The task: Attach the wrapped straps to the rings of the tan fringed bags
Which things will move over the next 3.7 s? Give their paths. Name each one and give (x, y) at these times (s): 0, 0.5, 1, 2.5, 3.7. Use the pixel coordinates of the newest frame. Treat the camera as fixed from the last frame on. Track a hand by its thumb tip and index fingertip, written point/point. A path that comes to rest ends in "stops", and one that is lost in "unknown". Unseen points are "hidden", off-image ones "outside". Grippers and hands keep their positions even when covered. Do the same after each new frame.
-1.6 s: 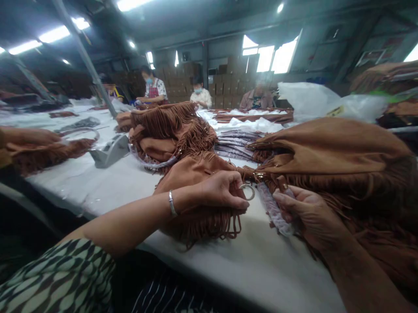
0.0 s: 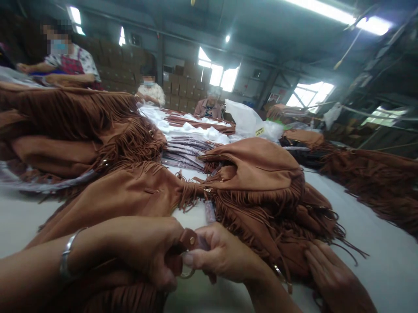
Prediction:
tan fringed bag with metal rings: (111, 213) (131, 210) (150, 207) (113, 226) (115, 217)
plastic-wrapped brown strap: (209, 219) (214, 225) (222, 227) (197, 221) (210, 235)
right hand: (183, 262)/(193, 262) (183, 251)/(195, 254) (184, 247)/(193, 254) (187, 219)/(190, 233) (204, 208)/(199, 225)

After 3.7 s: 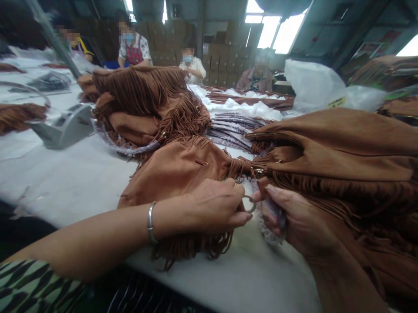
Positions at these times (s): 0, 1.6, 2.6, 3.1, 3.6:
tan fringed bag with metal rings: (178, 181) (214, 188) (176, 190) (173, 188) (174, 186)
plastic-wrapped brown strap: (270, 217) (290, 209) (267, 200) stops
left hand: (248, 217)/(234, 205) (245, 208)/(239, 208) (242, 223)/(240, 207) (239, 216)/(236, 199) (238, 216)/(236, 206)
right hand: (264, 188)/(255, 204) (266, 207)/(258, 214) (255, 232)/(280, 246) unknown

